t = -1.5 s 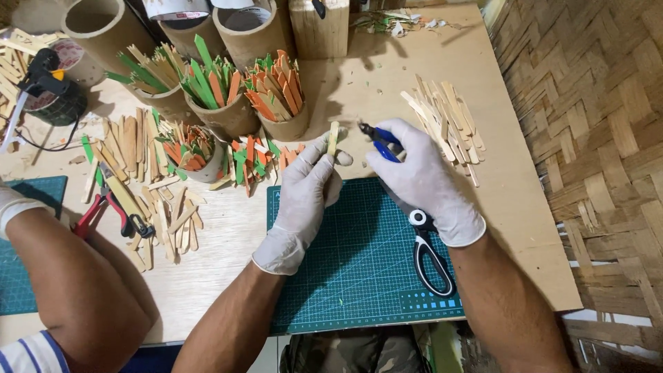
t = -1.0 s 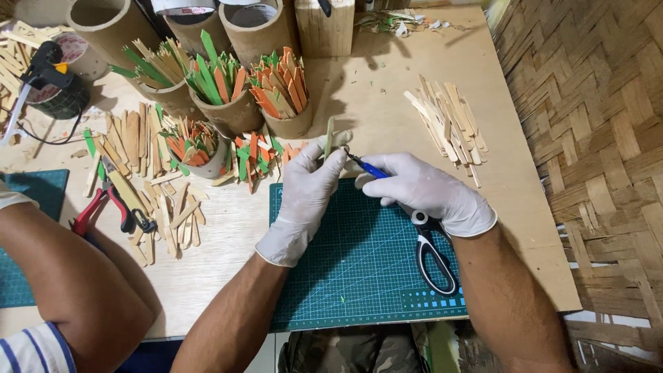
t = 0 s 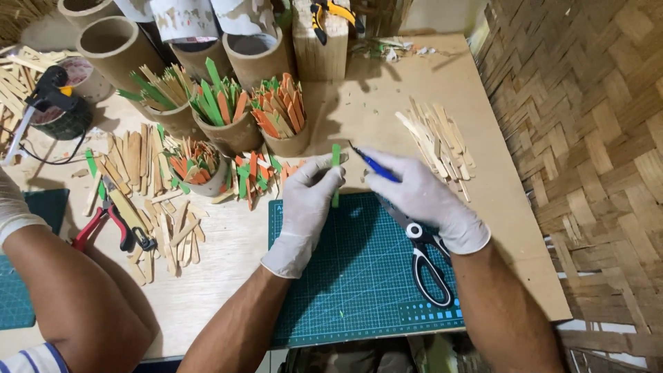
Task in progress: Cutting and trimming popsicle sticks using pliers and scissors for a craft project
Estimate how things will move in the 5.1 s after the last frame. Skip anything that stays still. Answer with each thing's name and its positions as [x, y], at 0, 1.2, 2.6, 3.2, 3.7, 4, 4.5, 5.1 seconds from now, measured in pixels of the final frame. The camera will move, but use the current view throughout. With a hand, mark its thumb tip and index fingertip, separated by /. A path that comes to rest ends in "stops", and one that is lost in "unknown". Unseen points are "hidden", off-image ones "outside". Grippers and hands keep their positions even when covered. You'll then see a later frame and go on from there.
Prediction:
right hand: [365, 169]/[357, 148] [347, 174]/[352, 163] [354, 176]/[368, 172] [365, 171]/[377, 170] [370, 172]/[377, 168] [368, 169]/[375, 166] [363, 166]/[368, 153] [356, 173]/[358, 164]

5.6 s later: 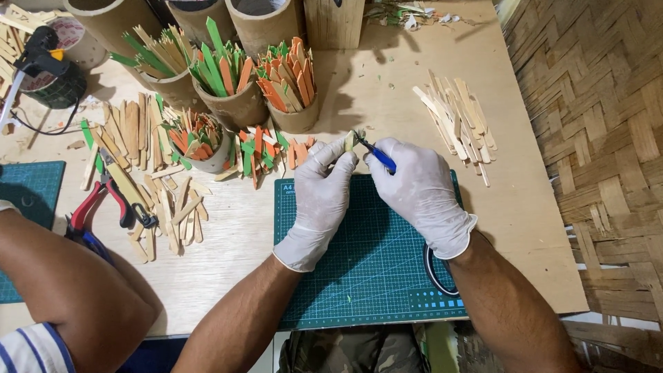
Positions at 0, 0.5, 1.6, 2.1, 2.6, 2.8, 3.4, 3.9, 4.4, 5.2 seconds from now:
blue-handled cutting pliers: [379, 155] [379, 156] [378, 156] [380, 156] [378, 152] [380, 152] [404, 133] [380, 167] [418, 151] [475, 107]
green popsicle stick: [349, 157] [350, 158] [350, 158] [351, 161] [351, 172] [352, 171] [349, 169] [343, 159] [336, 174] [210, 77]
left hand: [354, 153]/[351, 131] [357, 154]/[352, 131] [362, 155]/[359, 135] [362, 156]/[359, 136] [359, 156]/[357, 136] [357, 155]/[353, 135] [346, 148]/[357, 130] [364, 151]/[365, 152] [352, 150]/[355, 124] [231, 80]/[222, 79]
right hand: [370, 157]/[374, 151] [369, 156]/[373, 149] [370, 156]/[378, 155] [363, 161]/[385, 167] [368, 152]/[382, 160] [370, 152]/[384, 162] [376, 139]/[380, 150] [357, 182]/[361, 196] [397, 154]/[394, 179] [444, 112]/[438, 126]

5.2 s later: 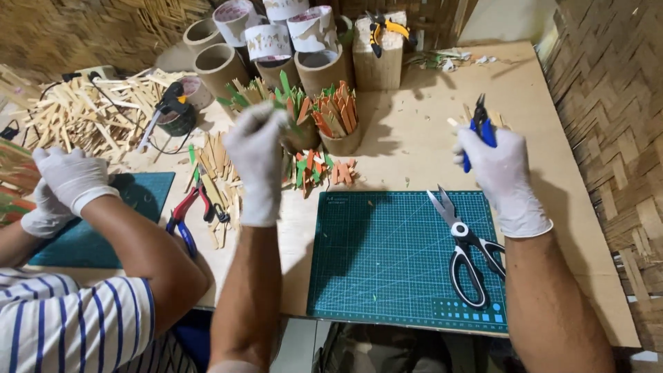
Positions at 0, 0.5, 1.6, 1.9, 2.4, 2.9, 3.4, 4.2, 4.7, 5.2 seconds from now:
blue-handled cutting pliers: [482, 126] [530, 118] [488, 149] [527, 139] [486, 143] [528, 150] [525, 160] [518, 145] [464, 254] [417, 305]
bunch of plain wooden sticks: [481, 122] [481, 122] [480, 142] [480, 153] [480, 147] [509, 177] stops
left hand: [289, 108]/[283, 108] [283, 105]/[280, 98] [418, 199]/[420, 193] [420, 202]/[422, 196] [419, 201]/[420, 196] [417, 202]/[419, 194] [458, 295]/[434, 263] [423, 208]/[402, 204] [411, 212]/[398, 196] [351, 166]/[348, 161]
right hand: [455, 132]/[450, 143] [507, 116]/[497, 123] [475, 169]/[482, 162] [498, 151]/[510, 155] [453, 160]/[504, 149] [497, 162]/[524, 160] [505, 180]/[519, 178] [499, 159]/[509, 168] [431, 270]/[467, 253] [398, 317]/[415, 293]

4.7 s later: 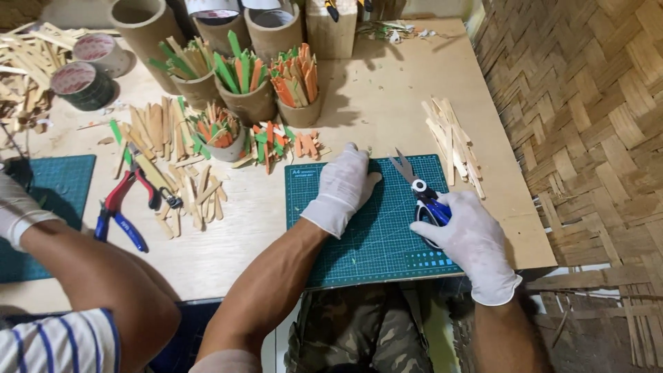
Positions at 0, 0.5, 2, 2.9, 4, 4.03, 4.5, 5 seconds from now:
blue-handled cutting pliers: [433, 210] [396, 261] [352, 190] [383, 130] [375, 132] [377, 129] [373, 132] [382, 140]
left hand: [378, 179]/[364, 165] [316, 138]/[312, 132] [302, 132]/[300, 123] [308, 64]/[307, 66] [350, 127]/[349, 120] [353, 130]/[352, 121] [359, 131]/[360, 128] [353, 135]/[355, 131]
right hand: [407, 228]/[434, 209] [381, 276]/[392, 251] [340, 202]/[334, 201] [365, 129]/[366, 126] [355, 144]/[359, 142] [357, 142]/[361, 139] [350, 143]/[355, 145] [367, 146]/[365, 136]

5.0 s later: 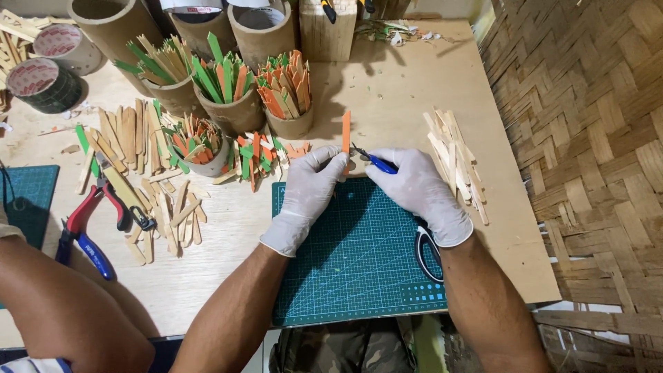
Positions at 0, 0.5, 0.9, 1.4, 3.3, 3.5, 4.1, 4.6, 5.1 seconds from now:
blue-handled cutting pliers: [379, 162] [380, 164] [383, 166] [400, 154] [402, 151] [402, 151] [414, 142] [421, 137] [423, 137]
long orange popsicle stick: [346, 140] [350, 143] [359, 148] [377, 137] [380, 132] [380, 132] [397, 120] [404, 115] [406, 114]
small pile of orange stick offcuts: [296, 151] [296, 151] [296, 151] [296, 151] [296, 151] [296, 151] [328, 157] [345, 151] [345, 151]
left hand: [348, 155]/[350, 149] [349, 160]/[352, 154] [352, 162]/[357, 156] [361, 167]/[363, 171] unknown
right hand: [362, 169]/[360, 156] [364, 170]/[364, 158] [366, 171]/[368, 159] [380, 162]/[384, 156] [394, 154]/[401, 171] [390, 159]/[389, 151] [406, 149]/[405, 145] [414, 143]/[412, 143] [415, 144]/[412, 143]

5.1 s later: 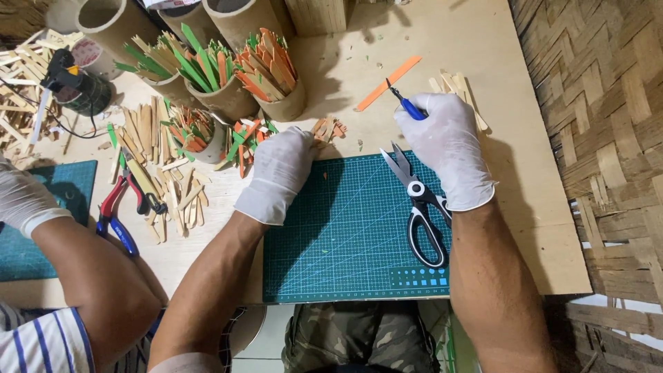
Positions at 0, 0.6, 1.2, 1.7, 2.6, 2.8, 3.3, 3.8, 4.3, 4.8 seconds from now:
left hand: [316, 145]/[311, 150] [321, 130]/[317, 131] [319, 112]/[322, 107] [309, 122]/[312, 116] [334, 134]/[334, 123] [361, 161]/[362, 151] [339, 119]/[328, 123] [368, 174]/[363, 170] [329, 119]/[330, 118] [332, 108]/[329, 105]

